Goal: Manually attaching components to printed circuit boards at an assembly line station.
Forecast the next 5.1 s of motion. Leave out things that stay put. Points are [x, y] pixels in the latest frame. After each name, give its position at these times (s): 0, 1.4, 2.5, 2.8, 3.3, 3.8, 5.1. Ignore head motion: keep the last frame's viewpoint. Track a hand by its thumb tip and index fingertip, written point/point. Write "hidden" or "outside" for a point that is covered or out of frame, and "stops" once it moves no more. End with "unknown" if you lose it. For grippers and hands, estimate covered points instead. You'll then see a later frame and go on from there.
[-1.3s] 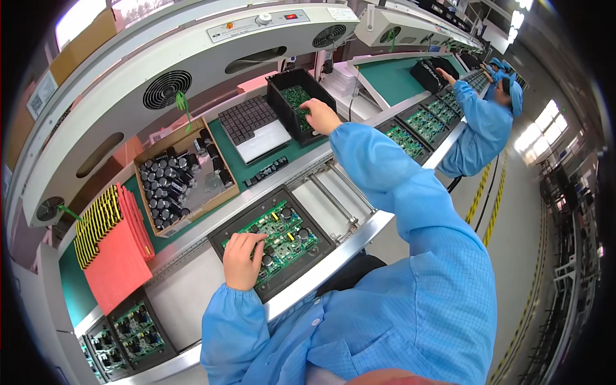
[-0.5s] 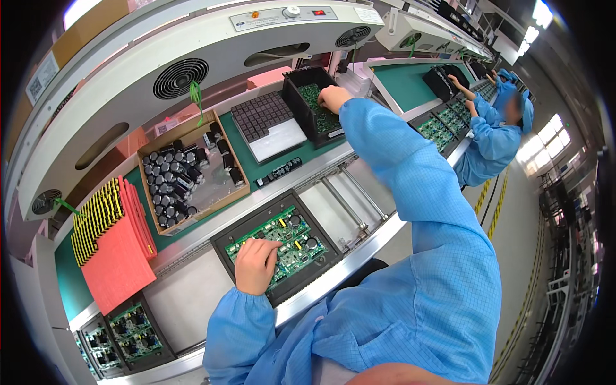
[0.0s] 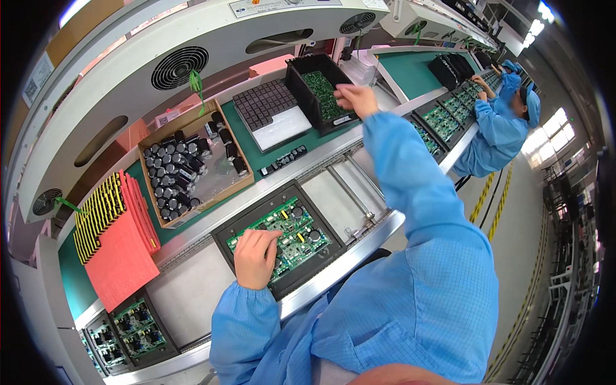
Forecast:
handful of small green components: [338, 95] [299, 239] [370, 228] [371, 232] [372, 232] [370, 228] [372, 218]
left hand: [276, 238]/[279, 234] [301, 245]/[299, 242] [378, 225]/[379, 220] [378, 227]/[380, 222] [380, 227]/[381, 223] [377, 223]/[381, 215] [380, 214]/[380, 209]
right hand: [343, 90]/[338, 88] [313, 229]/[296, 230] [411, 158]/[409, 153] stops

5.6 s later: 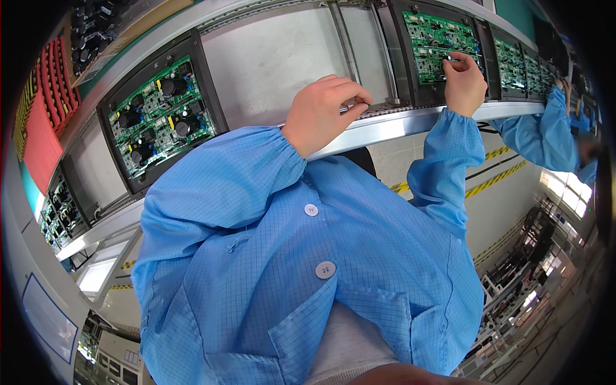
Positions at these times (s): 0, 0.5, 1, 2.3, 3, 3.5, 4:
handful of small green components: [346, 107] [350, 99] [382, 89] [301, 119] [314, 118] [323, 119] [317, 115]
left hand: [362, 107]/[365, 102] [362, 105]/[366, 97] [376, 95]/[372, 90] [318, 111]/[326, 107] [333, 112]/[339, 108] [342, 111]/[349, 110] [335, 110]/[341, 108]
right hand: [446, 60]/[451, 55] [451, 67]/[457, 61] [385, 96]/[386, 88] [446, 63]/[450, 64] [447, 64]/[451, 64] [450, 66]/[454, 67] [439, 61]/[446, 64]

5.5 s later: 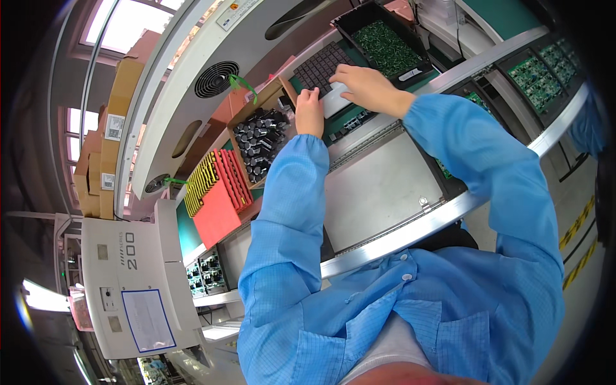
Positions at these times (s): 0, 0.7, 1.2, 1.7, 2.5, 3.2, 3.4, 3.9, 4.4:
black rectangular components: hidden [331, 102] [427, 113] [437, 121] [450, 136] [457, 147] hidden hidden hidden
black rectangular components: [333, 82] [427, 55] [471, 101] [485, 101] [486, 117] hidden hidden hidden hidden
left hand: [321, 100]/[317, 88] [331, 107]/[328, 96] [426, 119]/[429, 109] [436, 127]/[437, 118] [448, 144]/[453, 134] [452, 157]/[453, 150] [451, 151]/[449, 149] [264, 174]/[261, 164] [196, 204]/[193, 201]
right hand: [346, 95]/[337, 83] [432, 65]/[426, 51] [476, 106]/[471, 96] [487, 109]/[485, 98] [491, 124]/[489, 121] [500, 110]/[499, 108] [499, 108]/[497, 106] [505, 90]/[501, 86] [218, 183]/[212, 182]

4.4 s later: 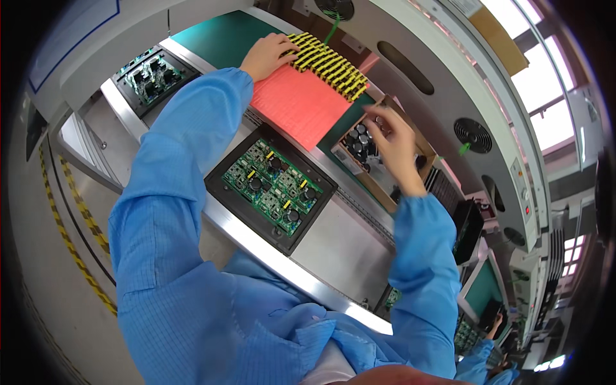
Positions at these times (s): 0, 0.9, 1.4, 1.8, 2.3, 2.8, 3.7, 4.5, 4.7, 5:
yellow and black transformer: hidden hidden hidden hidden [349, 221] [416, 282] [412, 279] stops
yellow and black transformer: hidden hidden hidden hidden hidden [451, 299] [454, 295] [442, 303] [437, 304] [437, 304]
yellow and black transformer: hidden hidden hidden hidden [271, 54] [386, 129] [388, 261] stops
yellow and black transformer: hidden hidden hidden hidden hidden [389, 139] hidden [385, 283] stops
left hand: [290, 54]/[292, 48] [296, 58]/[296, 50] [285, 60]/[288, 54] [278, 61]/[286, 52] [265, 54]/[275, 47] [383, 137]/[392, 127] [385, 264]/[391, 260] [376, 284]/[383, 283] [377, 282]/[382, 281] [378, 279]/[379, 279]
right hand: [371, 124]/[370, 112] [222, 251]/[215, 242] [280, 57]/[281, 50] [289, 68]/[292, 62] [350, 229]/[351, 216] [413, 286]/[420, 278] [410, 284]/[416, 276] [399, 299]/[404, 292] [410, 300]/[415, 294] [430, 289]/[432, 282]

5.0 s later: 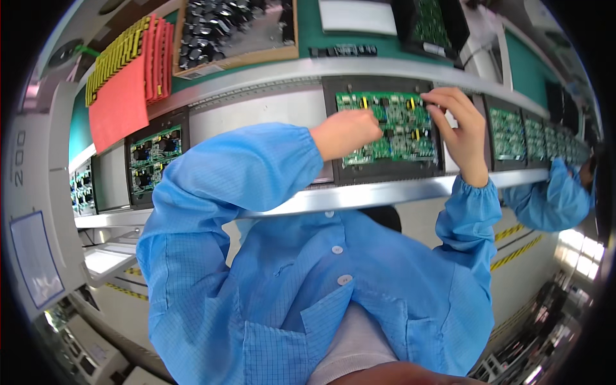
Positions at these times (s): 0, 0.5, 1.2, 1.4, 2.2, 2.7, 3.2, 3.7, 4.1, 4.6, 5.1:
black cylindrical capacitor: hidden [261, 7] [295, 20] [402, 67] [416, 114] hidden hidden hidden [394, 112] stops
black cylindrical capacitor: hidden hidden hidden [258, 10] [369, 106] [362, 106] [355, 107] [348, 108] stops
black cylindrical capacitor: hidden hidden hidden hidden hidden hidden outside [366, 42] [425, 146] [417, 143] [386, 145]
black cylindrical capacitor: hidden hidden hidden hidden hidden hidden hidden [252, 40] [349, 100] [364, 144] [360, 144]
left hand: [365, 136]/[368, 134] [314, 73]/[316, 71] [240, 26]/[242, 19] [261, 15]/[255, 0] [367, 118]/[379, 101] [362, 113]/[371, 108] [365, 113]/[371, 106] [246, 48]/[254, 31] [343, 105]/[355, 85] [361, 155]/[373, 138] [359, 152]/[369, 137]
right hand: [432, 108]/[427, 96] [279, 15]/outside [318, 24]/[309, 11] [414, 74]/[407, 55] [420, 120]/[414, 107] [416, 101]/[410, 81] [289, 6]/[287, 3] [365, 49]/[351, 31] [425, 155]/[423, 137] [414, 151]/[411, 135] [509, 240]/[512, 238]

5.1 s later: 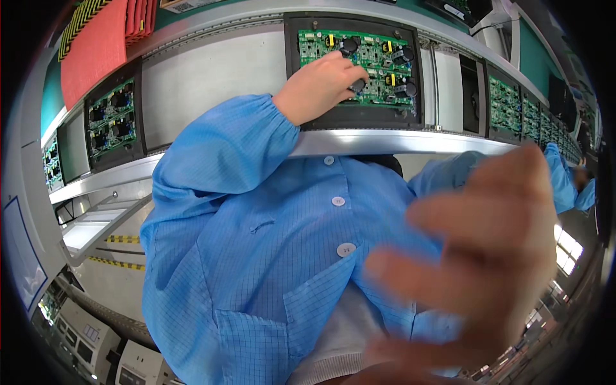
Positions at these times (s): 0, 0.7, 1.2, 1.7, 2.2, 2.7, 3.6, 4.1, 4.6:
black cylindrical capacitor: [356, 86] [346, 83] [340, 81] [333, 80] [314, 72] stops
left hand: [352, 96]/[365, 82] [348, 91]/[363, 79] [331, 91]/[349, 78] [339, 91]/[347, 77] [460, 241]/[452, 233] [435, 310]/[432, 302] [241, 38]/[258, 33] [252, 47]/[267, 46] [252, 45]/[269, 43]
right hand: [518, 220]/[524, 219] [300, 302]/[292, 294] [340, 130]/[305, 118] [426, 67]/[415, 58] [431, 71]/[418, 60] [430, 75]/[416, 64] [410, 72]/[399, 64] [403, 69]/[396, 65] [428, 37]/[432, 22]

